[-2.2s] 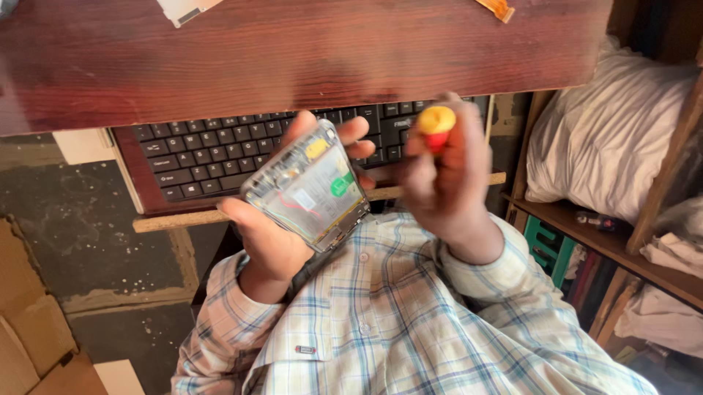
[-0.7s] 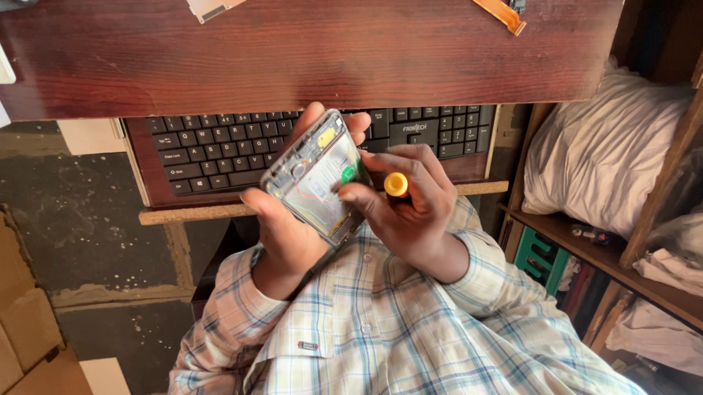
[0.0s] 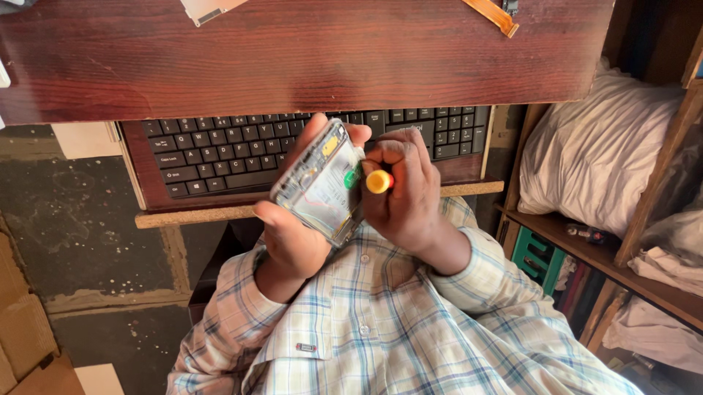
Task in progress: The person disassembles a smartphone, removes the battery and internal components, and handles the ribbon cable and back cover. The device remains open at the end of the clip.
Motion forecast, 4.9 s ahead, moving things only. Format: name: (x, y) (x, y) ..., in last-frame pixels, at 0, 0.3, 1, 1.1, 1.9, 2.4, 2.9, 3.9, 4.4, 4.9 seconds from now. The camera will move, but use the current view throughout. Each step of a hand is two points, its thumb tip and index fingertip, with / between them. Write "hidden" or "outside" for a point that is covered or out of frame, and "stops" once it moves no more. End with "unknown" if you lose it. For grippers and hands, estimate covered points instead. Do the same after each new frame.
opened smartphone body: (324, 184) (309, 179) (309, 177) (310, 178) (302, 175) (300, 184) (298, 173) (309, 175) (323, 178) (317, 177)
red and yellow screwdriver: (381, 181) (419, 157) (399, 163) (403, 160) (427, 156) (397, 110) (362, 14) stops
flat phone battery with green pull tab: (331, 191) (316, 187) (312, 182) (314, 183) (309, 182) (301, 184) (304, 178) (314, 181) (331, 183) (323, 183)
left hand: (253, 211)/(318, 125) (215, 179)/(301, 117) (205, 169)/(295, 100) (209, 173)/(315, 100) (204, 162)/(324, 106) (201, 155)/(321, 103) (210, 165)/(316, 96) (242, 181)/(327, 107) (272, 208)/(337, 110) (246, 187)/(337, 111)
right hand: (369, 163)/(375, 153) (386, 158)/(383, 154) (366, 176)/(359, 170) (369, 177)/(361, 175) (422, 168)/(394, 165) (398, 131)/(424, 122) (345, 173)/(367, 120) (339, 177)/(356, 147) (352, 171)/(360, 163) (401, 170)/(403, 153)

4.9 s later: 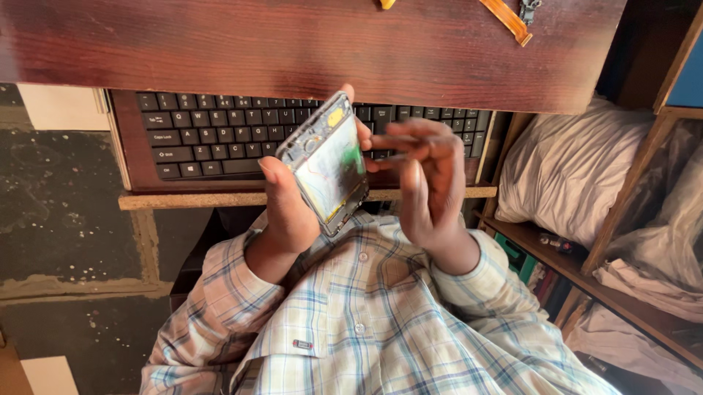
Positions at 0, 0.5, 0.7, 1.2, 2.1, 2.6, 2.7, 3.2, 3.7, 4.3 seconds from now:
opened smartphone body: (326, 165) (341, 170) (353, 183) (376, 229) (376, 220) (378, 224) (378, 223) (369, 225) (367, 237) (403, 191)
flat phone battery with green pull tab: (332, 171) (346, 179) (355, 191) (379, 235) (379, 223) (380, 228) (380, 227) (371, 229) (384, 219) (401, 207)
left hand: (257, 167)/(348, 100) (284, 180)/(364, 111) (301, 179)/(383, 134) (343, 208)/(405, 198) (342, 195)/(406, 192) (349, 204)/(406, 202) (349, 204)/(408, 203) (334, 202)/(394, 200) (373, 309)/(380, 200) (290, 186)/(364, 123)
right hand: (413, 162)/(412, 147) (369, 161)/(381, 158) (382, 177)/(395, 177) (403, 237)/(407, 231) (393, 250)/(424, 222) (397, 238)/(414, 236) (399, 238)/(413, 237) (398, 238)/(404, 234) (429, 178)/(377, 190) (426, 166)/(412, 147)

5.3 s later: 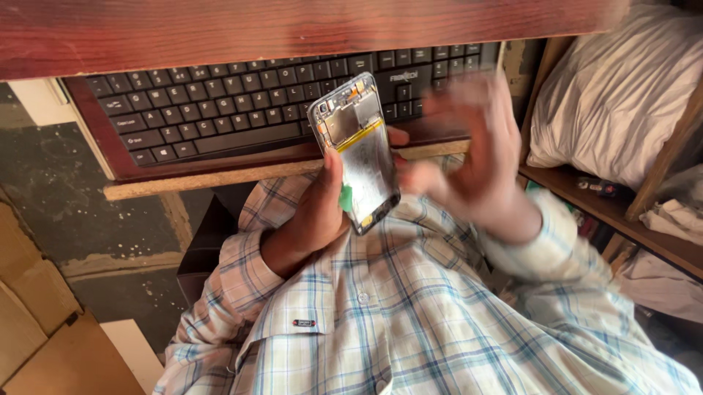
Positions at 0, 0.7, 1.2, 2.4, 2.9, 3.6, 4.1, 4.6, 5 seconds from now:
opened smartphone body: (355, 151) (354, 146) (359, 155) (369, 196) (370, 195) (346, 179) (338, 178) (344, 183) (338, 178)
flat phone battery with green pull tab: (366, 172) (364, 168) (365, 170) (379, 213) (384, 213) (373, 203) (372, 197) (388, 197) (396, 186)
left hand: (326, 148)/(396, 143) (346, 170)/(382, 131) (378, 185)/(390, 124) (364, 234)/(401, 167) (368, 234)/(403, 165) (349, 207)/(378, 141) (344, 204)/(367, 133) (328, 201)/(368, 135) (321, 193)/(366, 132)
right hand: (396, 188)/(433, 98) (363, 202)/(378, 198) (360, 217)/(360, 203) (380, 256)/(397, 255) (394, 253)/(412, 255) (406, 238)/(426, 229) (380, 279)/(405, 192) (402, 221)/(416, 202) (418, 202)/(430, 185)

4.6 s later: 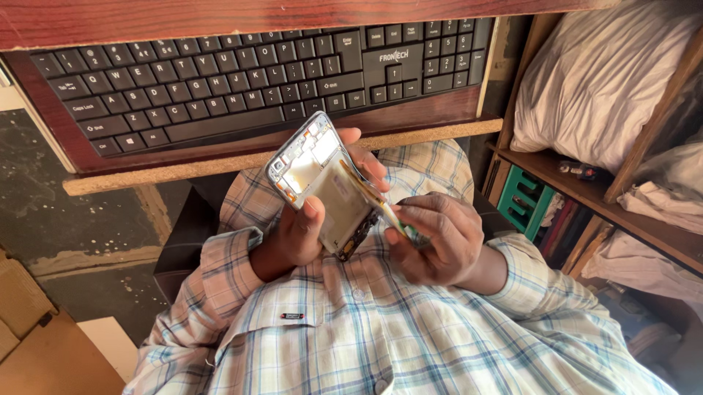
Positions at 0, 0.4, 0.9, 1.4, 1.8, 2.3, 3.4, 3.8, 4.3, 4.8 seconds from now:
opened smartphone body: (327, 187) (321, 181) (316, 186) (316, 187) (298, 166) (283, 157) (239, 67) (230, 53) (241, 59) (244, 57)
flat phone battery with green pull tab: (373, 200) (381, 188) (383, 192) (371, 259) (451, 248) (468, 136) (429, 112) outside (408, 394) (398, 391)
left hand: (311, 209)/(353, 134) (304, 201)/(350, 131) (301, 205)/(355, 136) (295, 206)/(357, 138) (254, 184)/(335, 98) (201, 167)/(323, 78) (139, 52)/outside (133, 44)/outside (152, 48)/(255, 1) (170, 52)/(262, 4)
right hand: (389, 224)/(402, 205) (404, 204)/(417, 186) (413, 205)/(422, 181) (387, 246)/(400, 236) (447, 242)/(449, 215) (460, 158)/(479, 115) (418, 126)/(421, 77) (509, 331)/(447, 334) outside/(461, 389) outside

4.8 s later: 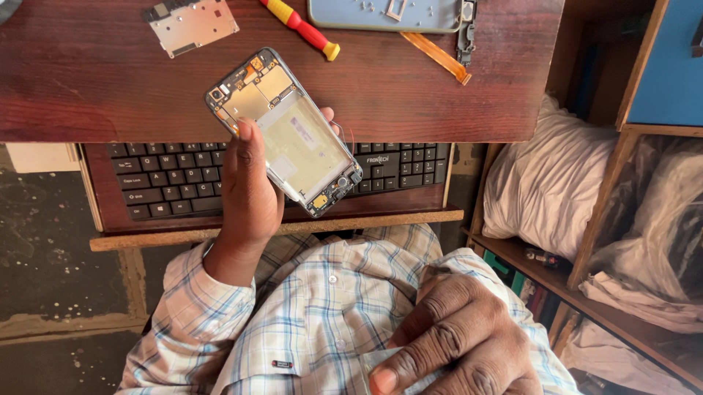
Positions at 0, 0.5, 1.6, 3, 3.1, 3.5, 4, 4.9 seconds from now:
opened smartphone body: (285, 133) (283, 130) (287, 120) (303, 104) (307, 104) (309, 106) (311, 105) (315, 108)
flat phone battery with green pull tab: (401, 371) (493, 219) (400, 80) stops
left hand: (240, 124)/(300, 101) (296, 143)/(304, 102) (301, 141)/(285, 102) (344, 178)/(321, 118) (345, 180)/(321, 119) (344, 181)/(330, 123) stops
right hand: outside (454, 230)/(518, 200) (373, 171)/(367, 152) (349, 178)/(385, 150) (349, 168)/(377, 149) (369, 161)/(374, 153) (375, 159)/(396, 118) (380, 146)/(411, 119)

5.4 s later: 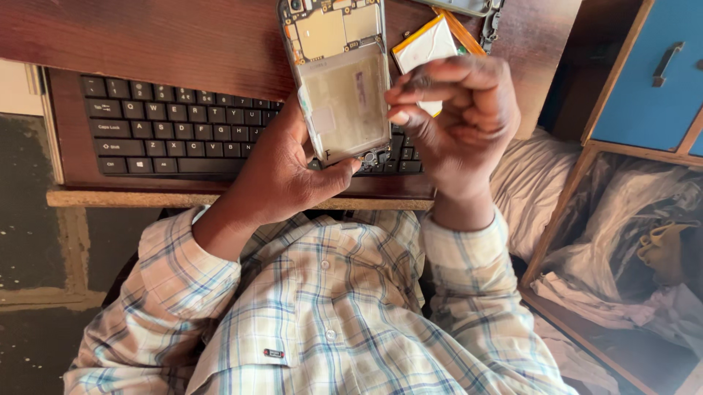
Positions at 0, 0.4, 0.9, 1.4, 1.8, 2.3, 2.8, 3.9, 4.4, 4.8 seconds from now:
opened smartphone body: (338, 75) (336, 75) (344, 79) (373, 110) (379, 138) (382, 139) (383, 141) (385, 136) stops
left hand: (354, 166)/(345, 84) (352, 167)/(342, 77) (354, 164)/(346, 86) (368, 194)/(373, 133) (369, 208)/(377, 157) (367, 210)/(376, 154) (367, 211)/(376, 158) (367, 210)/(376, 155) (366, 209)/(376, 155) (366, 211)/(375, 145)
right hand: (393, 111)/(435, 73) (373, 95)/(417, 36) (374, 106)/(422, 71) (389, 130)/(413, 113) (393, 146)/(425, 132) (386, 150)/(414, 138) (384, 150)/(411, 140) (388, 149)/(411, 141) stops

